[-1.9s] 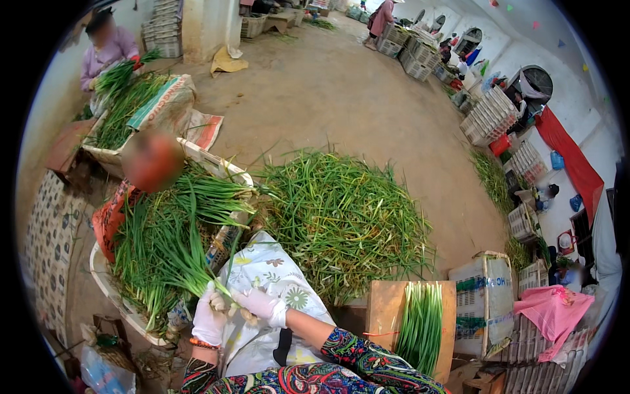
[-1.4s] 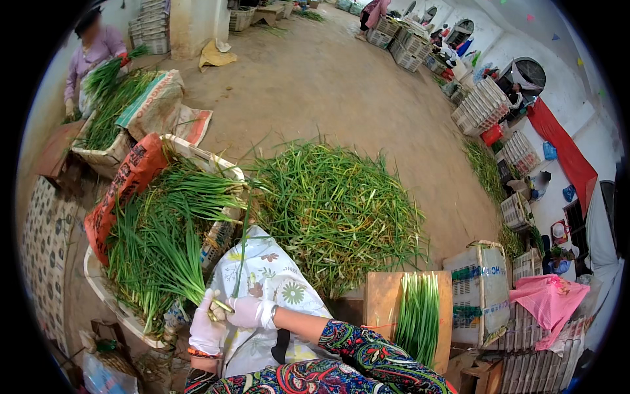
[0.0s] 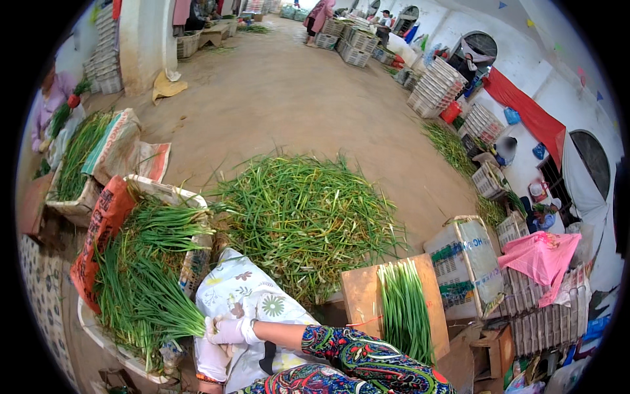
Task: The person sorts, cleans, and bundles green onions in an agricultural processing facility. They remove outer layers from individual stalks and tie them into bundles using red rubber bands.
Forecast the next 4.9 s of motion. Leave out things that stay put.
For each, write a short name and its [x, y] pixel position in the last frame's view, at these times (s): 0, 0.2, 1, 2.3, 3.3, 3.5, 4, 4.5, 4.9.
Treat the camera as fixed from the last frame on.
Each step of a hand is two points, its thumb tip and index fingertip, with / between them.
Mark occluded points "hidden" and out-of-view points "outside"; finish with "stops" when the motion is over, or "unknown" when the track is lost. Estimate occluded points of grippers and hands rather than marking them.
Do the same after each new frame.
bunch of green onions: [177, 311] [180, 313] [153, 324] [167, 312] [165, 316] [167, 312] [162, 316] [165, 311] [159, 310]
single green onion: hidden hidden hidden hidden [199, 299] [187, 311] [194, 322] [190, 314] [195, 318]
left hand: [204, 321]/[220, 318] [201, 325]/[218, 322] [175, 333]/[178, 332] [196, 317]/[200, 314] [195, 321]/[197, 313] [199, 320]/[207, 314] [188, 317]/[195, 309] [195, 318]/[199, 309] [185, 315]/[188, 305]
right hand: [209, 339]/[220, 341] [210, 342]/[215, 348] [211, 285]/[208, 275] [217, 322]/[220, 327] [224, 331]/[233, 329] [225, 339]/[236, 337] [229, 300]/[228, 314] [209, 321]/[212, 325] [256, 297]/[258, 296]

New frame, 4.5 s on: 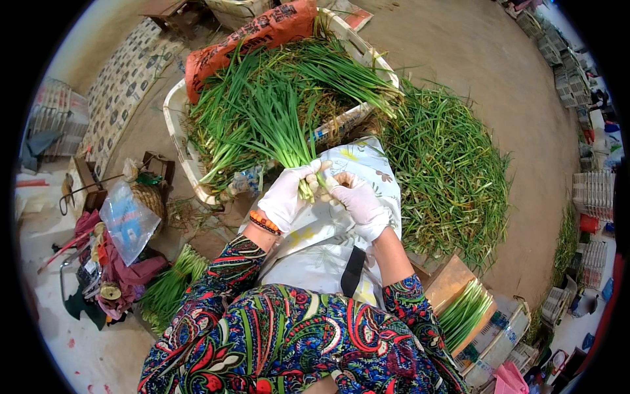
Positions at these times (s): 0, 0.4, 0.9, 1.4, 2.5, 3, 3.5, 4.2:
bunch of green onions: [285, 138] [278, 131] [285, 145] [283, 124] [293, 140] [287, 136] [286, 130] [277, 156]
pair of green onion stalks: hidden hidden hidden [350, 92] [322, 168] [318, 167] [318, 159] [318, 139]
left hand: [312, 167]/[324, 162] [303, 156]/[315, 149] [313, 179]/[321, 177] [294, 153]/[305, 152] [321, 168]/[331, 169] [315, 158]/[328, 157] [312, 157]/[322, 154] [313, 186]/[324, 185]
right hand: [327, 182]/[324, 187] [391, 199]/[390, 199] [316, 206]/[325, 202] [375, 118]/[377, 130] [344, 191]/[338, 199] [354, 190]/[344, 205] [395, 202]/[398, 196] [342, 199]/[346, 199]

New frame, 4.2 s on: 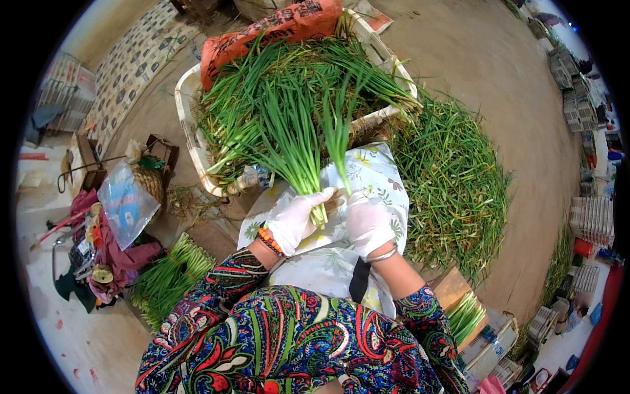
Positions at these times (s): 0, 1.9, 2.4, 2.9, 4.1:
bunch of green onions: [295, 156] [305, 147] [309, 147] [304, 140] [280, 132]
pair of green onion stalks: [338, 143] [340, 176] [346, 177] [340, 168] hidden
left hand: [329, 190]/[339, 189] [331, 183]/[336, 185] [333, 177]/[343, 175] [326, 165]/[338, 163] [296, 169]/[311, 166]
right hand: [356, 205]/[359, 205] [335, 230]/[333, 231] [360, 203]/[359, 212] [369, 206]/[361, 215] [403, 113]/[402, 114]

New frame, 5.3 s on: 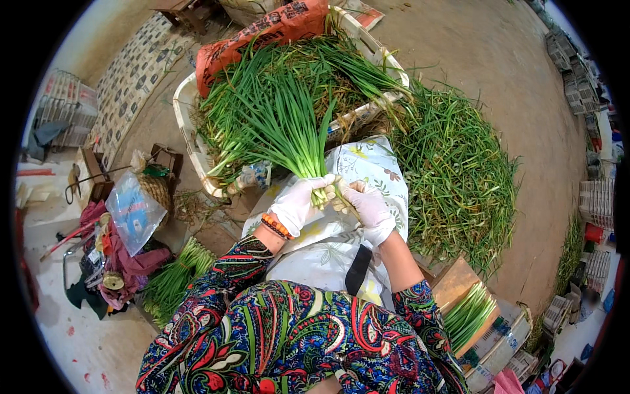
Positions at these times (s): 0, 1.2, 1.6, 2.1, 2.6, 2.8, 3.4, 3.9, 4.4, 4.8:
bunch of green onions: [296, 142] [296, 142] [290, 141] [273, 123] [294, 139] [285, 134] [291, 133] [280, 96] [280, 131] [286, 130]
single green onion: [324, 143] [322, 162] [327, 179] [313, 157] [317, 160] hidden hidden hidden hidden hidden
left hand: [325, 177]/[334, 177] [330, 178]/[339, 179] [326, 172]/[335, 175] [308, 145]/[315, 145] [311, 177]/[322, 176] [306, 171]/[318, 172] [302, 152]/[308, 154] [290, 119]/[296, 120] [301, 163]/[311, 163] [302, 165]/[310, 163]
right hand: [342, 187]/[340, 193] [341, 194]/[334, 201] [354, 189]/[352, 197] [380, 230]/[376, 229] [328, 195]/[332, 194] [314, 200]/[316, 197] [354, 161]/[341, 148] [322, 198]/[303, 197] [391, 124]/[405, 122] [423, 197]/[422, 192]

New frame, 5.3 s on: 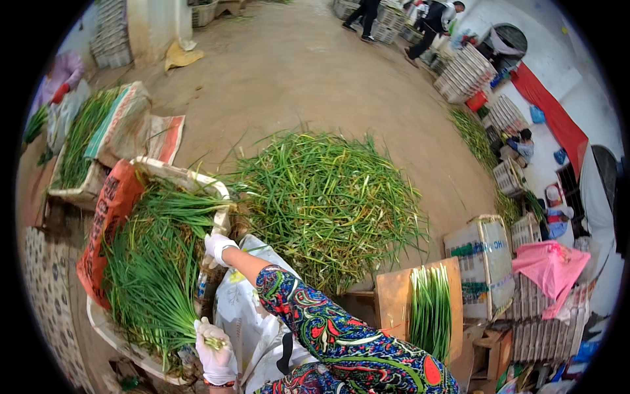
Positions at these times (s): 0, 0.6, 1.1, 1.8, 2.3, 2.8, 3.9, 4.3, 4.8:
bunch of green onions: [171, 305] [179, 308] [182, 315] [164, 322] [156, 319] [174, 323] [176, 320] [175, 323] [185, 321]
single green onion: hidden [205, 312] [226, 320] hidden hidden [201, 313] [214, 327] [221, 323] [208, 317]
left hand: [191, 325]/[194, 325] [210, 318]/[213, 319] [212, 315]/[217, 317] [202, 323]/[206, 311] [182, 318]/[186, 308] [205, 324]/[208, 317] [202, 320]/[206, 312] [206, 318]/[213, 312] [219, 326]/[225, 321]
right hand: [196, 238]/[202, 249] [228, 337]/[243, 338] [237, 321]/[237, 322] [214, 330]/[223, 327] [244, 313]/[244, 309] [236, 335]/[244, 338] [242, 319]/[250, 327] [250, 316]/[249, 303] [233, 326]/[236, 334]

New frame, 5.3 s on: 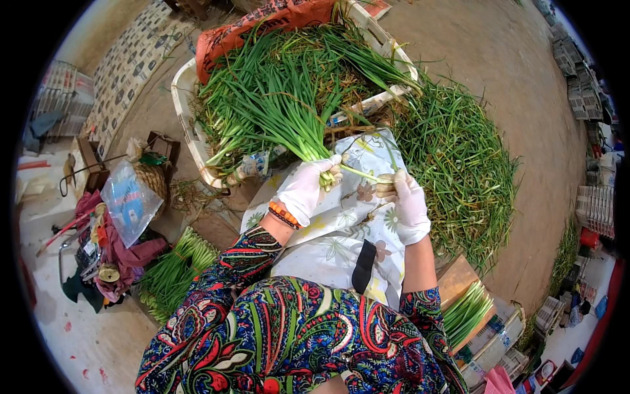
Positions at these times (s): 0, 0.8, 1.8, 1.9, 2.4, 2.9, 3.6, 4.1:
bunch of green onions: [297, 128] [285, 145] [248, 110] [265, 111] [229, 98] [276, 120] [302, 132] [303, 123]
single green onion: [341, 166] [311, 157] hidden hidden hidden hidden hidden hidden
single green onion: hidden hidden hidden hidden [373, 75] [353, 110] [339, 149] [341, 159]
left hand: [332, 159]/[340, 159] [305, 183]/[314, 180] [272, 195]/[275, 184] [281, 193]/[284, 188] [249, 154]/[262, 151] [321, 153]/[327, 155] [322, 162]/[331, 164] [327, 143]/[337, 145]
right hand: [400, 171]/[384, 180] [322, 194]/[326, 190] [368, 186]/[371, 163] [313, 172]/[296, 167] [405, 96]/[407, 109] [366, 148]/[362, 161] [337, 172]/[336, 176] [360, 169]/[353, 169]

